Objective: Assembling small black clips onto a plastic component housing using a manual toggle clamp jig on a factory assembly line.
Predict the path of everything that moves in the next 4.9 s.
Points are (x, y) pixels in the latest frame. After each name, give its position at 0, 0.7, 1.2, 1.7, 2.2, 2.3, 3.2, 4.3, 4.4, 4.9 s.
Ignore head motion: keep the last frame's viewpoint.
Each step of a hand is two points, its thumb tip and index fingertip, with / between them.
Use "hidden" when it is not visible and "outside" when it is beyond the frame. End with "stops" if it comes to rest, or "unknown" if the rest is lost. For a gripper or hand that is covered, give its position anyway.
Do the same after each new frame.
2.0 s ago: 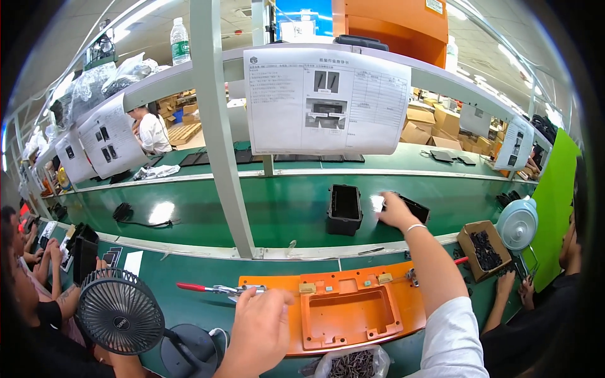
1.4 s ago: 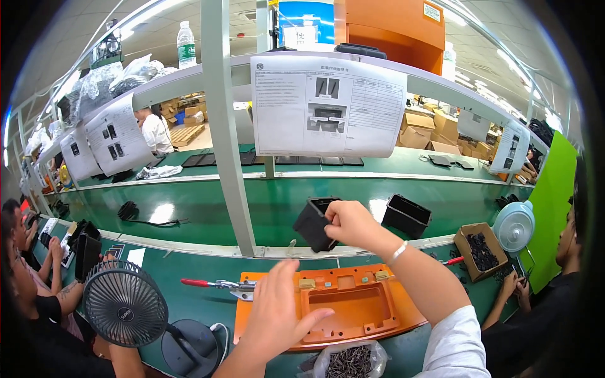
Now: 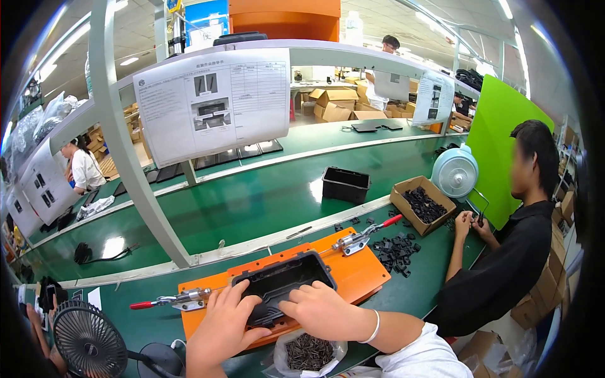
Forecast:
small black clip: hidden hidden hidden (368, 256) (266, 296) (249, 292) (235, 285) (226, 274) (227, 274) (238, 271)
left hand: (270, 337)/(258, 305) (266, 338)/(255, 305) (272, 340)/(259, 306) (284, 328)/(280, 300) (260, 304)/(262, 294) (249, 297)/(249, 287) (238, 288)/(232, 279) (230, 281)/(221, 272) (230, 280)/(220, 269) (243, 278)/(236, 269)
right hand: (299, 316)/(289, 308) (387, 264)/(397, 249) (400, 251)/(405, 247) (371, 261)/(366, 249) (285, 315)/(271, 296) (286, 311)/(273, 290) (304, 252)/(300, 243) (302, 255)/(304, 250) (300, 255)/(304, 251) (296, 255)/(302, 252)

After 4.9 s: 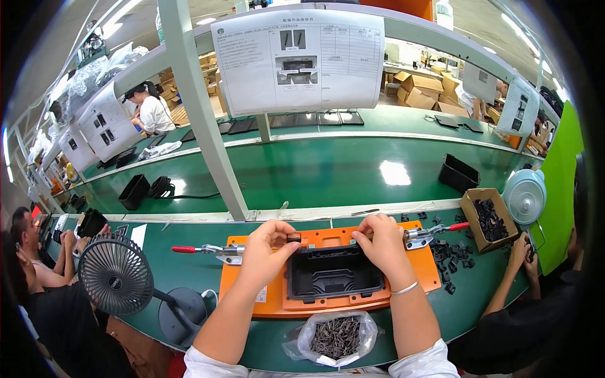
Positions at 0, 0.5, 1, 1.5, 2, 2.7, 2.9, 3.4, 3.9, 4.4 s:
thin metal pin: hidden hidden hidden hidden hidden hidden hidden hidden (319, 284) (309, 268)
thin metal pin: hidden hidden hidden hidden hidden hidden hidden hidden (326, 283) (345, 247)
left hand: (296, 245)/(292, 234) (305, 243)/(300, 234) (304, 242)/(302, 235) (305, 243)/(299, 240) (320, 259)/(324, 247) (343, 339)/(341, 335) (339, 339)/(339, 335) (344, 338)/(351, 332) (319, 288)/(316, 287) (304, 272)/(302, 268)
right hand: (356, 235)/(363, 234) (356, 234)/(363, 233) (355, 234)/(362, 232) (356, 234)/(363, 233) (357, 234)/(362, 232) (358, 234)/(364, 232) (356, 234)/(362, 233) (364, 231)/(370, 227) (328, 290)/(327, 282) (351, 252)/(352, 248)

